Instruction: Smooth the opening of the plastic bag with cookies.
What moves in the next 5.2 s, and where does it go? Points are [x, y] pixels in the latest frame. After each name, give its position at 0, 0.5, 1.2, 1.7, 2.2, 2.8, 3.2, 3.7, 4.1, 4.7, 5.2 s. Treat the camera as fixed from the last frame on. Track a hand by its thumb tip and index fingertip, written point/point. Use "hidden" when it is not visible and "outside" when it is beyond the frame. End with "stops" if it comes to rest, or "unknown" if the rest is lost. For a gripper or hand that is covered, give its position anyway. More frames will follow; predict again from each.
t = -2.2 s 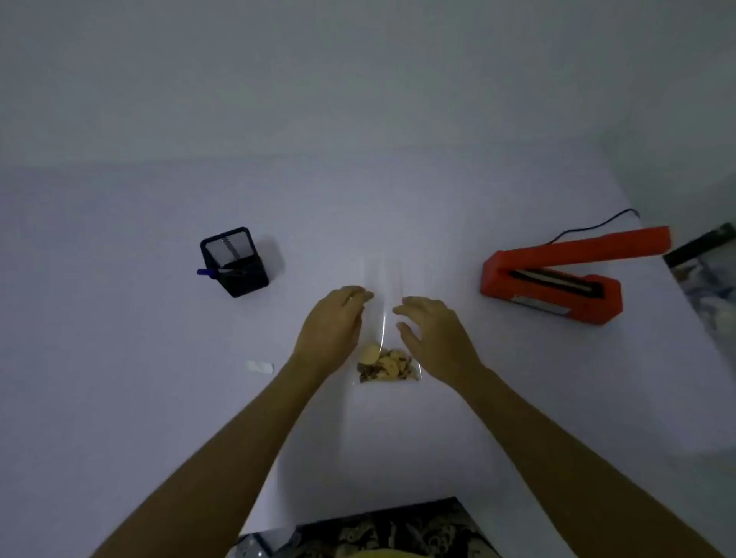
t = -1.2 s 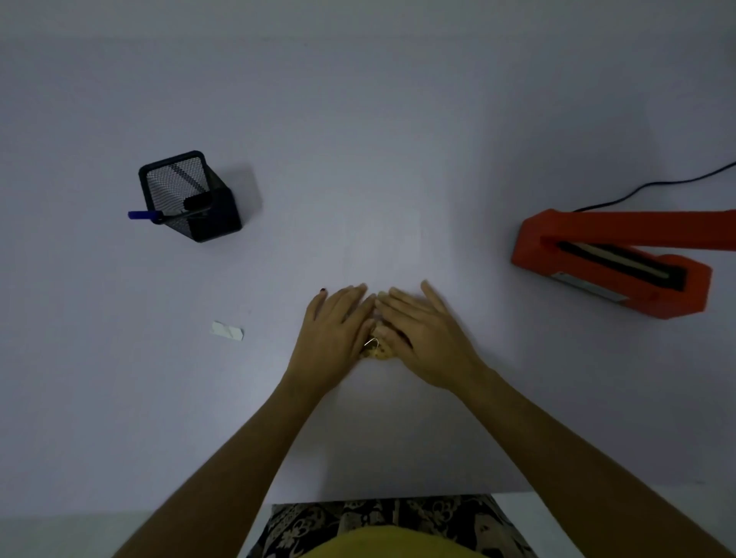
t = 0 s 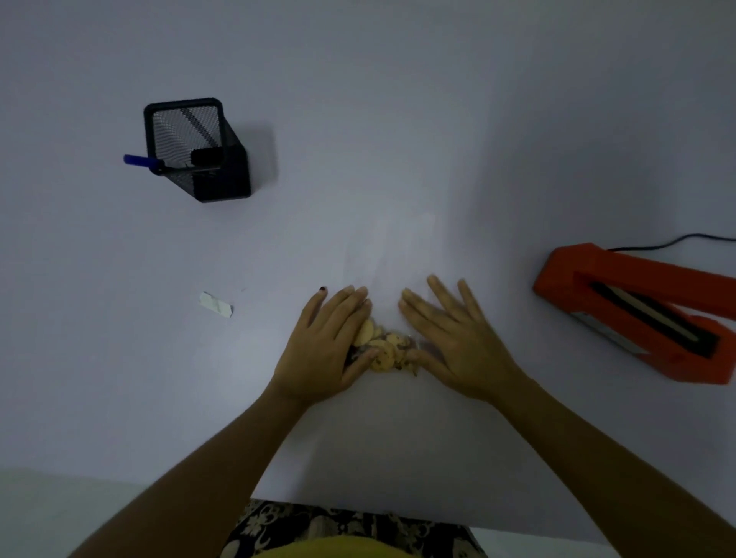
right hand: [409, 346]/[407, 301] [413, 327]/[415, 287] [388, 305]/[373, 252] [377, 281]/[359, 233] [367, 279]/[351, 229] [380, 313]/[365, 265] [383, 322]/[371, 269] [401, 342]/[389, 289] [408, 335]/[399, 283] [396, 277]/[392, 227] [370, 278]/[356, 230]

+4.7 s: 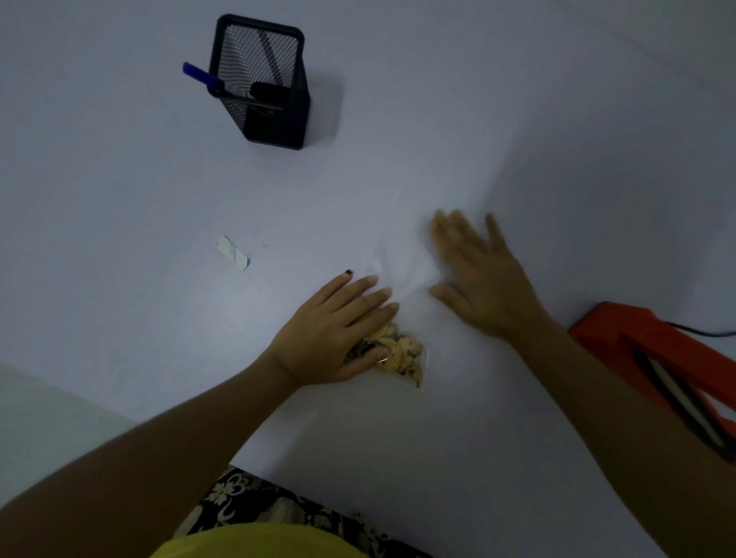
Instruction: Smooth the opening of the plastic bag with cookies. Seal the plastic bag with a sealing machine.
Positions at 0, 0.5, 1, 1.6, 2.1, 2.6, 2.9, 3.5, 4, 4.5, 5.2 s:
clear plastic bag of cookies: [412, 293] [412, 297] [407, 308] [410, 295] [411, 295] [419, 288] [458, 310] [631, 470] [635, 478] [621, 467] [615, 466]
left hand: [388, 342]/[390, 300] [386, 341]/[390, 299] [385, 343]/[391, 299] [384, 341]/[389, 299] [385, 339]/[390, 298] [387, 322]/[383, 256] [425, 264]/[427, 266] [593, 414]/[597, 423] [624, 412]/[618, 419] [632, 405]/[614, 413] [628, 402]/[615, 415]
right hand: [426, 279]/[436, 224] [399, 271]/[398, 216] [386, 269]/[402, 218] [438, 294]/[477, 275] [443, 294]/[458, 287] [451, 293]/[447, 296] [487, 341]/[481, 338] [691, 526]/[665, 513] [708, 509]/[685, 504] [692, 488]/[669, 485] [685, 480]/[666, 477]

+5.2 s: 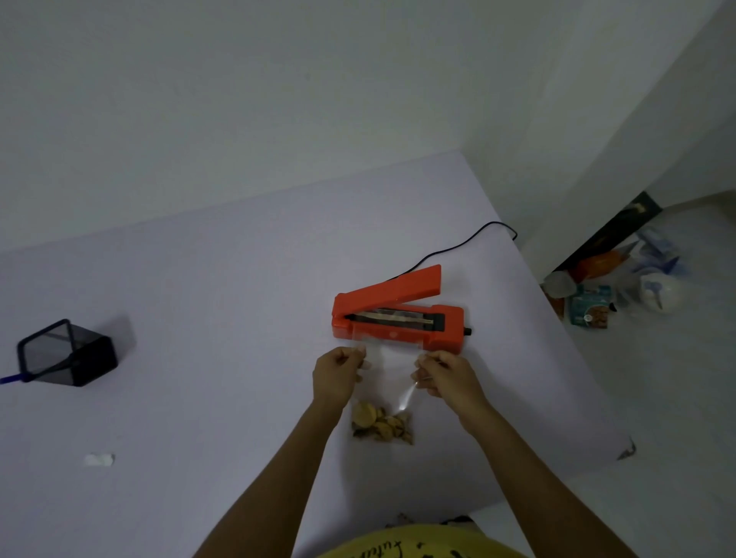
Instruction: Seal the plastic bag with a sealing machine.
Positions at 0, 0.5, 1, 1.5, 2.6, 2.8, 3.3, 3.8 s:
left hand: [359, 346]/[366, 357] [361, 345]/[366, 354] [362, 345]/[368, 355] [360, 344]/[366, 355] [362, 392]/[364, 378] stops
right hand: [422, 358]/[417, 365] [444, 262]/[454, 251] [458, 290]/[459, 284] [461, 310]/[461, 306] [456, 313]/[461, 313] stops

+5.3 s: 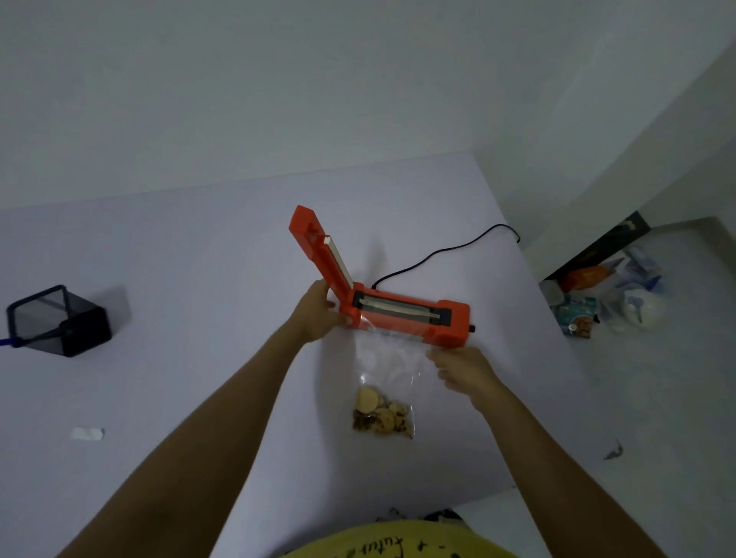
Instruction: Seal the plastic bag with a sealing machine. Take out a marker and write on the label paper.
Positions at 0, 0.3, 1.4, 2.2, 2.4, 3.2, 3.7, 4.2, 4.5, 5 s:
clear plastic bag of cookies: [388, 375] [387, 374] [386, 343] [389, 332] [399, 340] [356, 352] [248, 373] [248, 374] [245, 372] [203, 401]
left hand: [353, 320]/[344, 281] [349, 315]/[351, 283] [351, 321]/[354, 293] [351, 316]/[354, 290] [355, 315]/[346, 279] [329, 385]/[332, 383] [224, 400]/[221, 403] [222, 397]/[226, 376] [221, 394]/[223, 373] [185, 382]/[186, 357]
right hand: [428, 356]/[432, 359] [417, 348]/[416, 346] [415, 320]/[410, 329] [421, 329]/[415, 331] [427, 336]/[422, 335] [385, 339]/[382, 334] [268, 340]/[267, 333] [274, 377]/[278, 358] [270, 375]/[277, 359] [232, 364]/[247, 339]

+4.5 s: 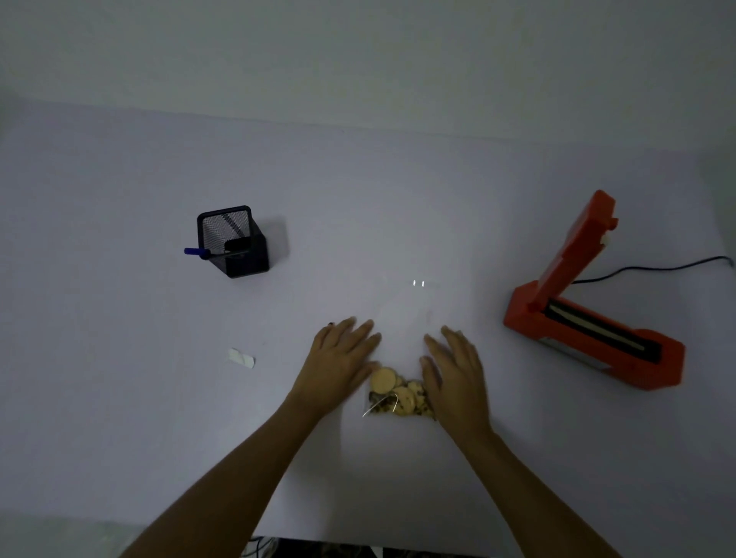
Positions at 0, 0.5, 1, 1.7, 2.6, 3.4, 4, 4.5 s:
clear plastic bag of cookies: [405, 347] [372, 361] stops
blue marker pen: [210, 253] [210, 253] [201, 252] [47, 123] [139, 24] [260, 355] [261, 397] [265, 401]
small blue marker cap: hidden hidden hidden outside hidden [40, 353] [38, 286] [38, 286]
left hand: [374, 361]/[372, 338] [352, 342]/[350, 314] [186, 269]/[178, 244] outside outside [161, 324]/[161, 322] [204, 348]/[207, 333] [230, 366]/[229, 351]
right hand: [428, 358]/[428, 340] [399, 337]/[411, 313] [198, 250]/[205, 230] [106, 130]/[147, 143] outside/[77, 37] [229, 347]/[231, 340] [247, 401]/[235, 375] [256, 411]/[238, 378]

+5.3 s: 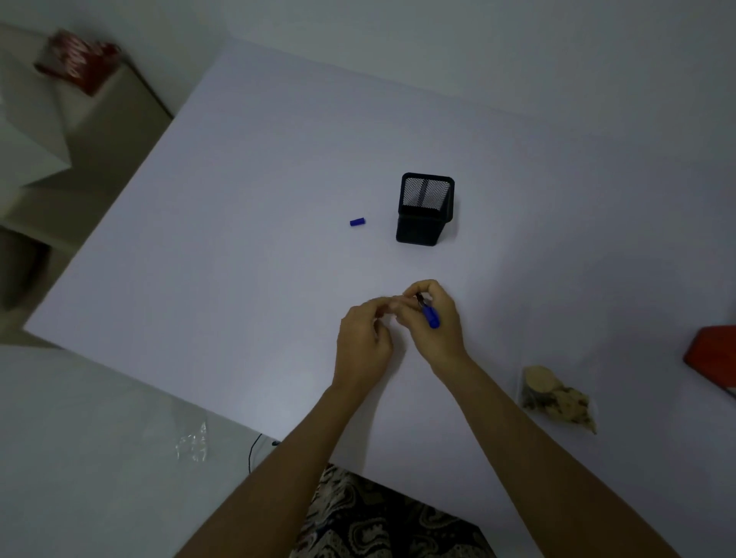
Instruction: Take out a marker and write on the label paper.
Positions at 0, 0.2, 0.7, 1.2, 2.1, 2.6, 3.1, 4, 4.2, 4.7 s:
blue marker pen: [427, 309] [427, 315] [408, 325] [401, 325] [416, 341] [421, 341] [423, 340] [424, 343] [422, 343] [448, 305]
left hand: [381, 318]/[396, 299] [377, 311]/[383, 291] [394, 312]/[398, 314] [390, 341]/[392, 313] [393, 329]/[394, 314] [394, 331]/[392, 316] [396, 331]/[397, 318] stops
right hand: [396, 304]/[406, 300] [401, 309]/[410, 305] [410, 315]/[405, 311] [404, 321]/[400, 312] [399, 307]/[403, 305] [403, 316]/[408, 321] [404, 315]/[409, 319] [404, 317]/[408, 322] [404, 317]/[409, 324] [412, 291]/[418, 307]

